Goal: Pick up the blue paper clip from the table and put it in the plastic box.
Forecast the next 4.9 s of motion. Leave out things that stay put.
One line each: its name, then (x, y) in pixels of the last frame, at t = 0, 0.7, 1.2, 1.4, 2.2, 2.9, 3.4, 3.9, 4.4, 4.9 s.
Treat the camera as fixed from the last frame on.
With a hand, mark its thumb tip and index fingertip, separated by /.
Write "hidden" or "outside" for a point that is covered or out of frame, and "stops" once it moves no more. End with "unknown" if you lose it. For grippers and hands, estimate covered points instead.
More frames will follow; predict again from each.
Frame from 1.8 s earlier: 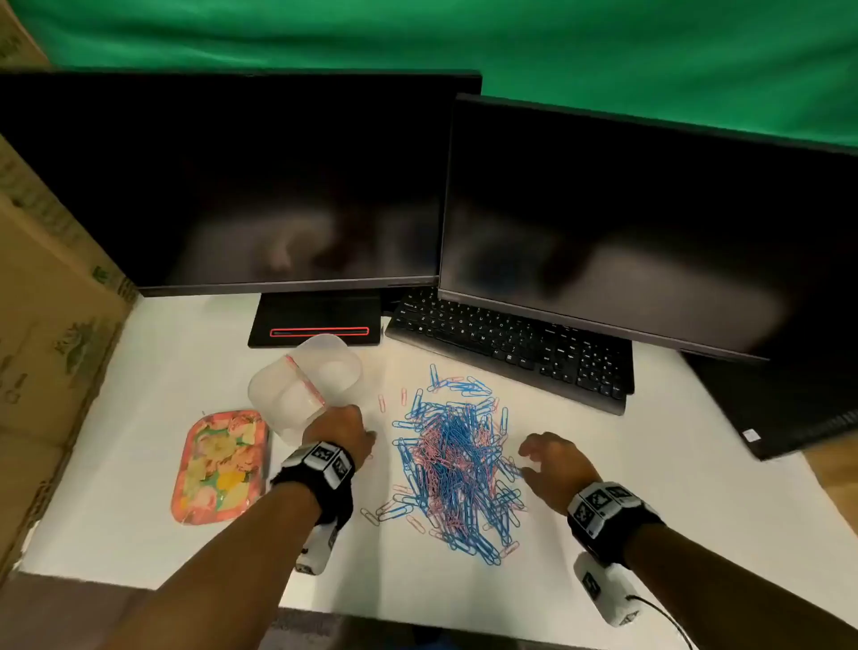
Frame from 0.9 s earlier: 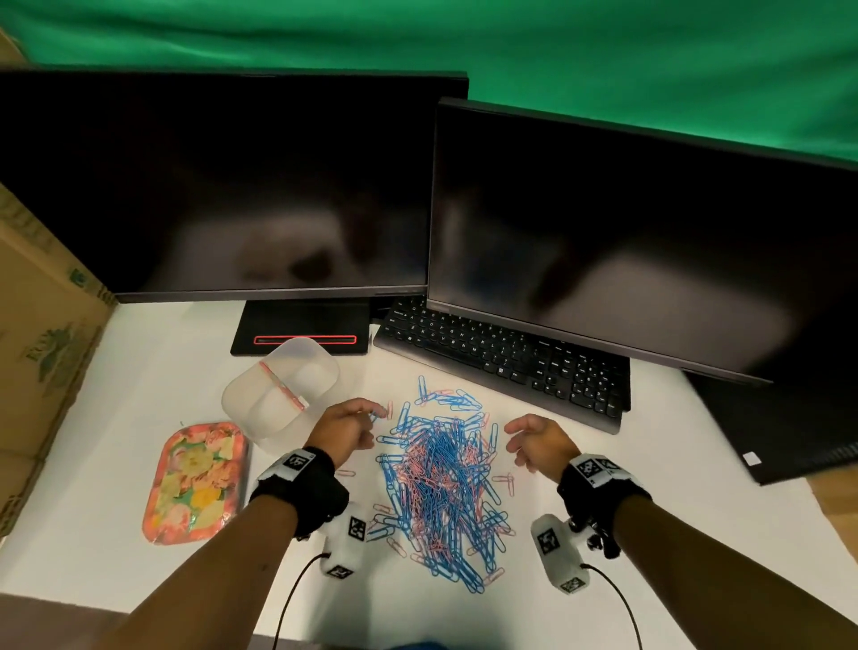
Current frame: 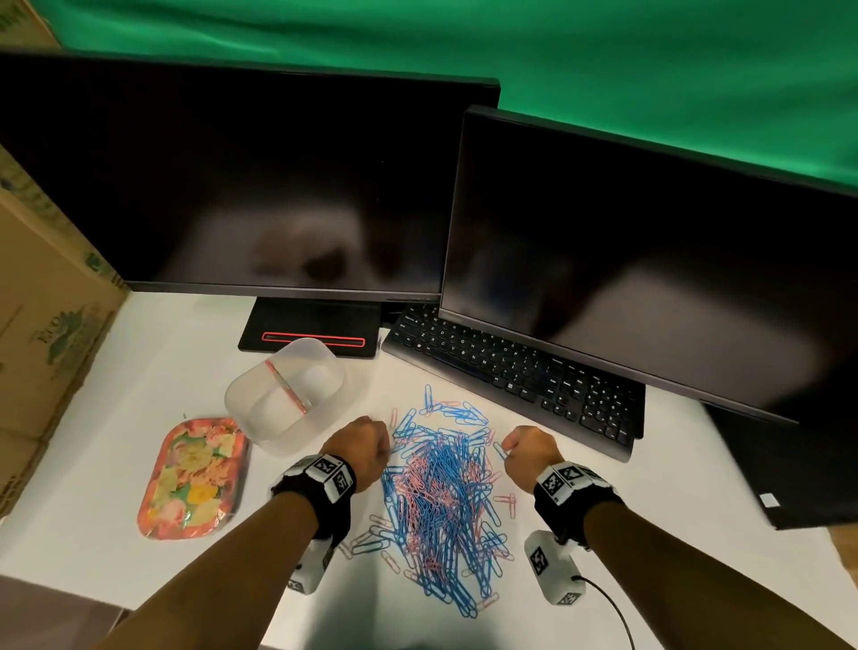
bunch of blue paper clips: hidden (281, 433) (258, 404) (263, 420) stops
bunch of blue paper clips: (501, 450) (380, 424) (288, 399) hidden hidden hidden hidden hidden hidden hidden
left hand: (386, 449)/(385, 451) (292, 415)/(303, 410) (240, 360)/(256, 379) (247, 362)/(260, 368) (406, 523)/(394, 524) (377, 497)/(390, 478) (394, 487)/(386, 496) (381, 478)/(386, 477) (363, 466)/(356, 486) (379, 473)/(378, 477)
right hand: (522, 458)/(502, 450) (360, 411)/(350, 416) (274, 390)/(260, 383) (311, 377)/(300, 367) (428, 591)/(438, 553) (492, 513)/(476, 487) (487, 507)/(475, 501) (517, 485)/(504, 486) (501, 505)/(496, 512) (521, 493)/(513, 490)

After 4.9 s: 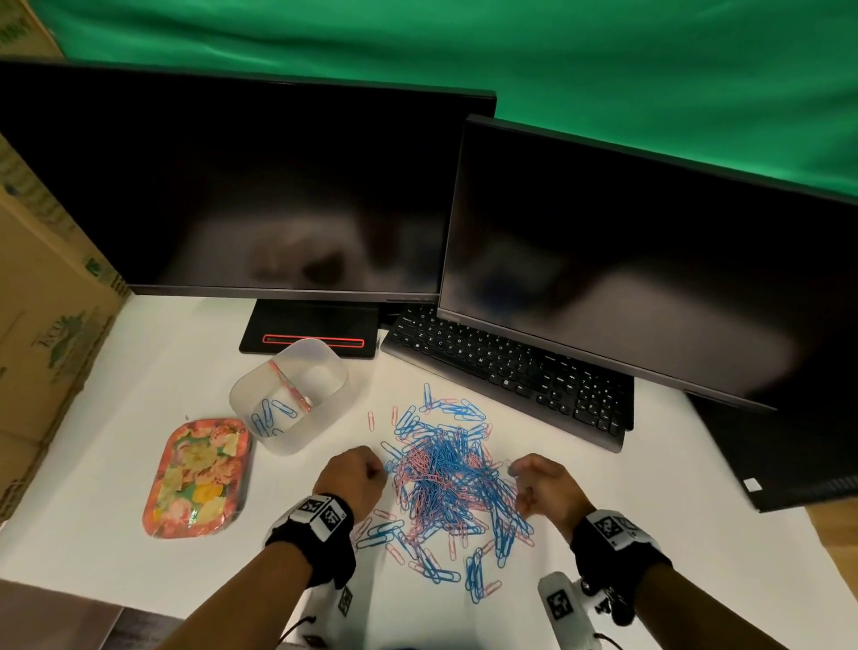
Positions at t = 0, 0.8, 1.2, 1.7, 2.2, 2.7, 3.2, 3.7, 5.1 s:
bunch of blue paper clips: hidden (360, 466) (355, 462) (266, 420) (263, 407) hidden hidden hidden hidden
left hand: (382, 468)/(380, 472) (373, 445)/(377, 452) (367, 431)/(372, 446) (268, 381)/(282, 389) (246, 364)/(254, 361) (371, 496)/(380, 496) (388, 508)/(390, 508) (368, 487)/(393, 472) (256, 398)/(260, 388)
right hand: (520, 483)/(512, 481) (520, 511)/(527, 518) (515, 502)/(518, 507) (322, 399)/(306, 394) (303, 386)/(291, 369) (444, 487)/(445, 497) (436, 546)/(442, 550) (467, 525)/(454, 524) (282, 394)/(275, 400)

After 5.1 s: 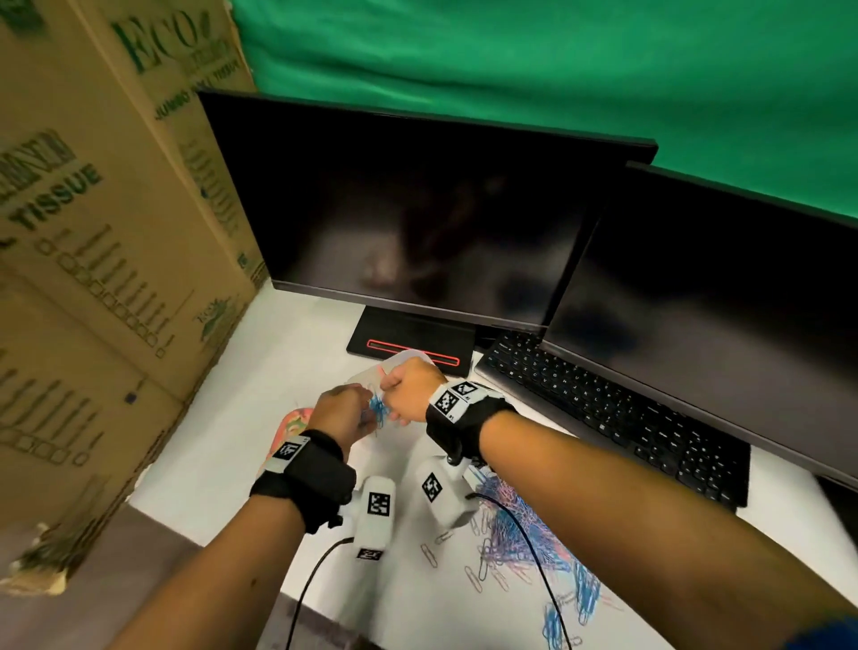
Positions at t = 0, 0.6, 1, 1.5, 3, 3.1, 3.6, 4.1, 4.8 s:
bunch of blue paper clips: hidden hidden hidden hidden (627, 561) (634, 574) hidden hidden (540, 463)
left hand: (368, 398)/(371, 389) (477, 509)/(482, 514) (482, 554)/(474, 543) (475, 534)/(486, 538) (504, 490)/(516, 496) (534, 525)/(540, 531) (544, 573)/(553, 567) (551, 545)/(557, 548) (450, 432)/(466, 422)
right hand: (391, 398)/(382, 403) (557, 535)/(551, 547) (548, 622)/(561, 627) (575, 582)/(575, 586) (629, 558)/(614, 549) (634, 566)/(617, 558) (615, 593)/(615, 593) (585, 578)/(573, 576) (518, 442)/(518, 444)

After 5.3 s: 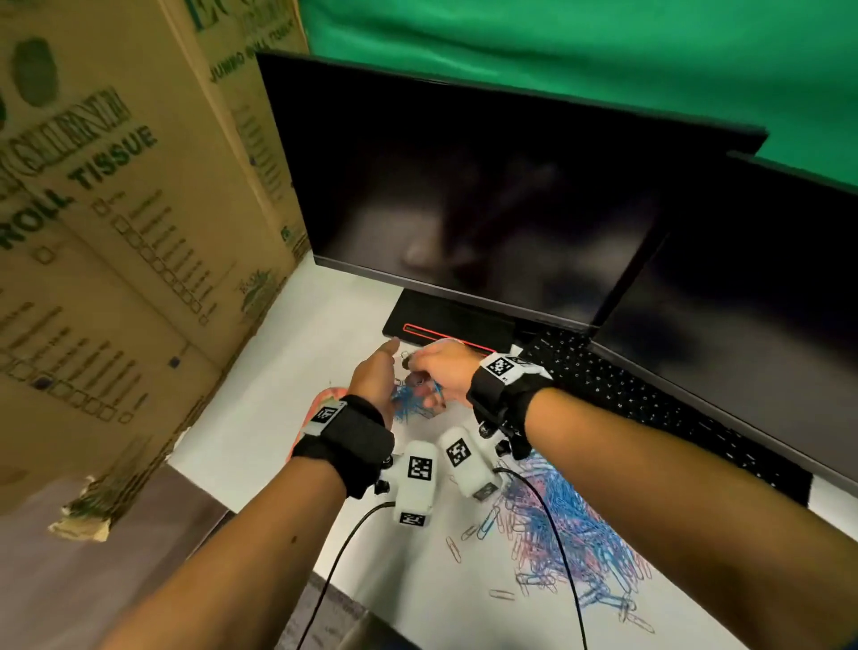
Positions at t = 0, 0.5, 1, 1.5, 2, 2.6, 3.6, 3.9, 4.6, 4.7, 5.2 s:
bunch of blue paper clips: hidden hidden hidden hidden hidden hidden (532, 501) (526, 498) (506, 481) (490, 457) (415, 393)
left hand: (398, 344)/(403, 359) (460, 400)/(468, 403) (488, 507)/(482, 499) (492, 519)/(526, 507) (547, 586)/(543, 580) (544, 547)/(549, 554) (543, 482)/(549, 489) (536, 465)/(547, 479) (503, 430)/(528, 436) (484, 416)/(510, 422) (405, 346)/(413, 360)
right hand: (408, 363)/(404, 369) (509, 396)/(500, 398) (606, 575)/(597, 576) (591, 591)/(589, 598) (657, 556)/(648, 542) (637, 593)/(635, 589) (633, 594)/(632, 593) (644, 599)/(629, 588) (511, 450)/(496, 434) (495, 440)/(476, 417) (614, 447)/(600, 439)

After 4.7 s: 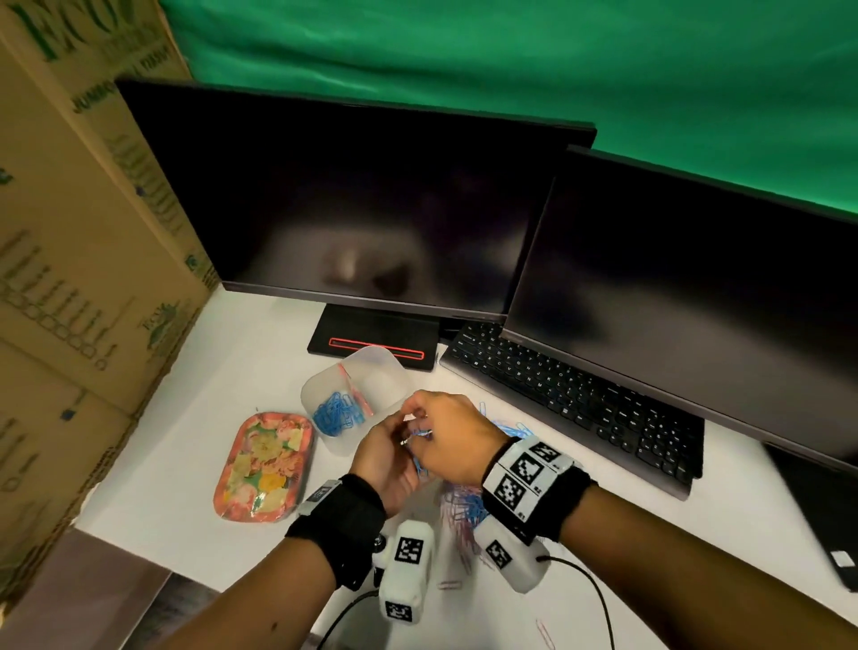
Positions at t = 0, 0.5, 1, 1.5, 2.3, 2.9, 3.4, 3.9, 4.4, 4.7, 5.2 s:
bunch of blue paper clips: (417, 453) (341, 405) hidden hidden hidden hidden hidden hidden hidden hidden hidden
bunch of blue paper clips: hidden hidden hidden hidden (562, 466) (535, 454) (536, 455) (537, 457) (538, 458) (495, 420) hidden
bunch of blue paper clips: hidden hidden hidden hidden (469, 445) hidden hidden hidden (459, 435) (410, 417) (336, 382)
left hand: (407, 414)/(431, 416) (323, 359)/(336, 372) (473, 460)/(491, 459) (477, 480)/(489, 478) (463, 441)/(471, 431) (451, 445)/(454, 444) (473, 465)/(485, 456) (469, 472)/(472, 460) (466, 440)/(472, 437) (405, 395)/(424, 382) (319, 375)/(333, 370)
right hand: (416, 435)/(398, 416) (532, 423)/(518, 418) (514, 489)/(508, 474) (528, 487)/(520, 495) (551, 435)/(546, 441) (515, 463)/(531, 471) (526, 466)/(527, 472) (507, 470)/(518, 462) (520, 460)/(528, 477) (479, 426)/(493, 434) (351, 386)/(350, 391)

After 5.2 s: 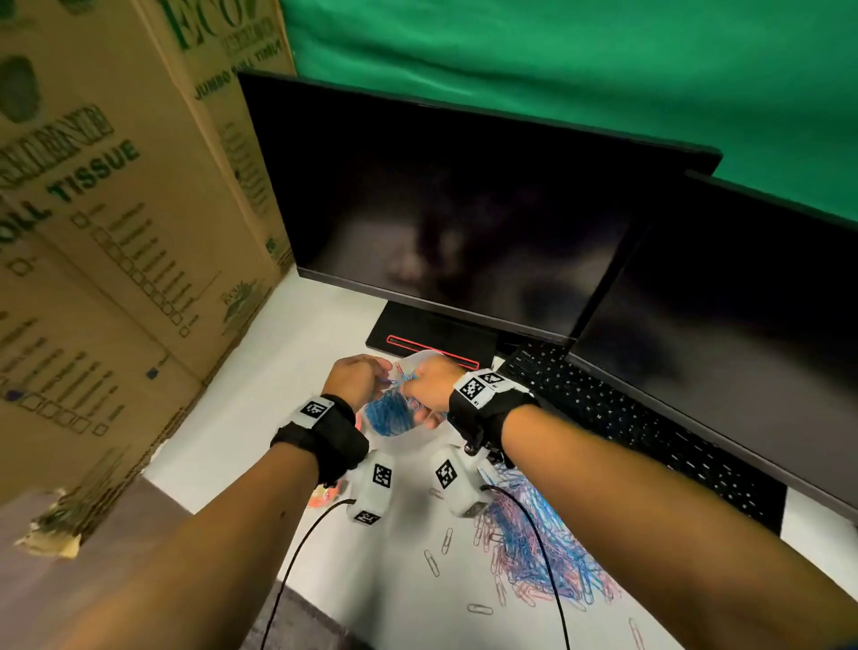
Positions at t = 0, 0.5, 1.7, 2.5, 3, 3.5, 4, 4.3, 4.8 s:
bunch of blue paper clips: hidden hidden hidden hidden hidden hidden (508, 473) (498, 470) (440, 464)
blue paper clip: hidden hidden hidden hidden hidden (573, 488) (566, 465) (536, 445) (407, 380)
left hand: (377, 372)/(392, 370) (372, 359)/(389, 360) (510, 498)/(517, 490) (507, 468)/(517, 471) (503, 454)/(512, 454) (504, 466)/(516, 466) (508, 461)/(520, 462) (490, 452)/(502, 456) (433, 447)/(444, 451)
right hand: (408, 388)/(405, 392) (428, 379)/(420, 375) (588, 508)/(576, 503) (552, 488)/(559, 465) (563, 486)/(564, 488) (566, 500)/(581, 504) (560, 481)/(568, 481) (527, 466)/(536, 464) (408, 393)/(416, 400)

